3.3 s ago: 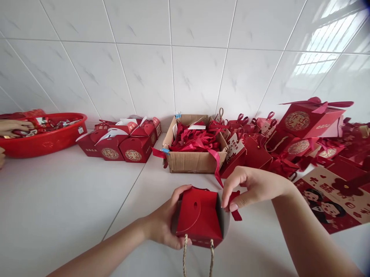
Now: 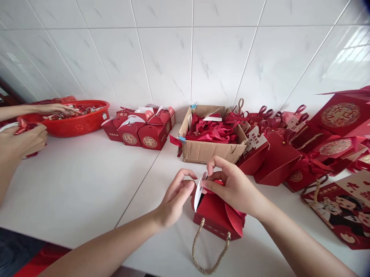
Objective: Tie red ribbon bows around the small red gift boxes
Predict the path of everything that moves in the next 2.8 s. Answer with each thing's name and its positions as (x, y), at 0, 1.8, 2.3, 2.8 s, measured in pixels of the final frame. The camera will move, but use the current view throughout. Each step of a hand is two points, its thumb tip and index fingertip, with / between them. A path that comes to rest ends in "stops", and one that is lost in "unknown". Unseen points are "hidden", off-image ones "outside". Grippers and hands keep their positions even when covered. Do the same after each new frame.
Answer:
small red gift box with rope handle: (219, 212) (223, 209) (223, 206) (217, 207)
red satin ribbon: (219, 185) hidden hidden (207, 185)
right hand: (202, 183)/(213, 177) (227, 210)/(226, 198) (235, 189)/(236, 187) (304, 156)/(298, 156)

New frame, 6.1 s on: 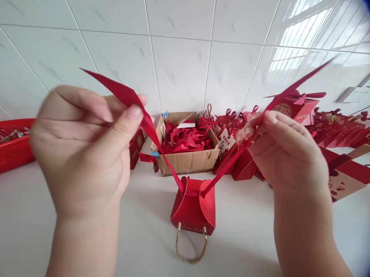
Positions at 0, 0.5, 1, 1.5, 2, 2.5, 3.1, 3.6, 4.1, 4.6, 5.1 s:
red satin ribbon: (193, 193) (193, 189) (190, 194) (191, 194) (189, 193) (183, 191) (187, 177) (214, 148) (210, 136) (211, 135) (208, 139)
left hand: (151, 115)/(121, 112) (160, 116)/(154, 94) (176, 132)/(162, 95) (158, 108)/(159, 96) (157, 99)/(150, 95) (154, 92)/(128, 76) (163, 93)/(142, 83) (218, 128)/(220, 122) (218, 131)/(203, 114) (212, 127)/(201, 116) (219, 131)/(202, 122)
right hand: (263, 115)/(255, 128) (256, 115)/(246, 123) (256, 117)/(250, 128) (256, 115)/(249, 125) (244, 115)/(242, 125) (243, 116)/(241, 121) (246, 112)/(244, 114) (212, 139)/(209, 144) (210, 142)/(207, 156) (217, 127)/(205, 144) (216, 131)/(209, 142)

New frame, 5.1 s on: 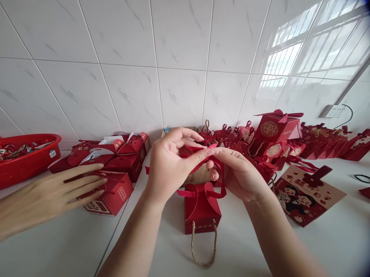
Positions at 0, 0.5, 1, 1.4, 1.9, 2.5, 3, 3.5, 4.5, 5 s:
red satin ribbon: (208, 155) (214, 154) (213, 163) (203, 164) (203, 155) (207, 169) (203, 195) (201, 196) (207, 203) (205, 196)
left hand: (216, 150)/(203, 143) (213, 153)/(212, 153) (209, 161)/(209, 152) (198, 150)/(205, 147) (202, 155)/(203, 143) (170, 163)/(169, 163) (133, 197)/(131, 200) (138, 219)/(137, 222) (197, 197)/(186, 205) (201, 185)/(201, 185)
right hand: (214, 149)/(209, 158) (218, 145)/(214, 152) (219, 156)/(220, 166) (217, 166)/(214, 167) (212, 161)/(206, 160) (249, 161)/(244, 162) (268, 190)/(264, 187) (269, 201)/(264, 202) (220, 196)/(219, 203) (214, 194)/(205, 192)

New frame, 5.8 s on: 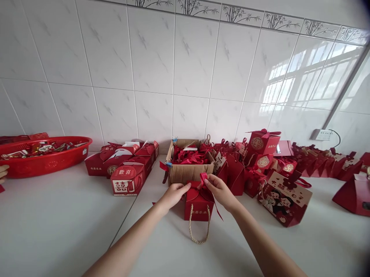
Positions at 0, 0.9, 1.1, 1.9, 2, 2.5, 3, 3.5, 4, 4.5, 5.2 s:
small red gift box with rope handle: (199, 202) (199, 202) (199, 202) (199, 202) (199, 202) (199, 202) (199, 202) (197, 209) (195, 211) (193, 211) (198, 210)
red satin ribbon: (202, 181) (201, 178) (201, 182) (199, 184) (200, 185) (199, 186) (200, 187) (199, 189) (198, 192) stops
left hand: (192, 184)/(186, 195) (210, 161)/(210, 164) (202, 173)/(200, 173) (200, 186)/(200, 187) (199, 186)/(200, 186) (200, 184)/(200, 185) (201, 183)/(201, 184) (198, 189)/(199, 189) (194, 188)/(196, 189) (195, 187)/(197, 188) (192, 187)/(192, 179)
right hand: (204, 178)/(202, 185) (200, 183)/(201, 193) (201, 182)/(202, 193) (201, 184)/(202, 184) (202, 185)/(200, 184) (201, 189)/(199, 188) (201, 187)/(200, 196) (201, 188)/(197, 192) (207, 194)/(205, 191) (199, 184)/(199, 182) (202, 187)/(193, 190)

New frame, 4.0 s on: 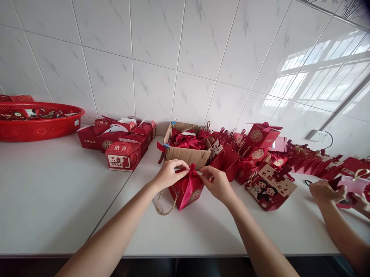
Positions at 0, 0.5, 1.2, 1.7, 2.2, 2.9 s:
left hand: (189, 170)/(190, 171) (190, 169)/(191, 170) (186, 169)/(187, 162) (181, 165)/(184, 167) (184, 174)/(193, 173) (190, 176)/(187, 179)
right hand: (201, 177)/(199, 173) (194, 167)/(194, 165) (196, 169)/(188, 171) (200, 175)/(185, 177) (201, 175)/(191, 181) (201, 179)/(192, 185)

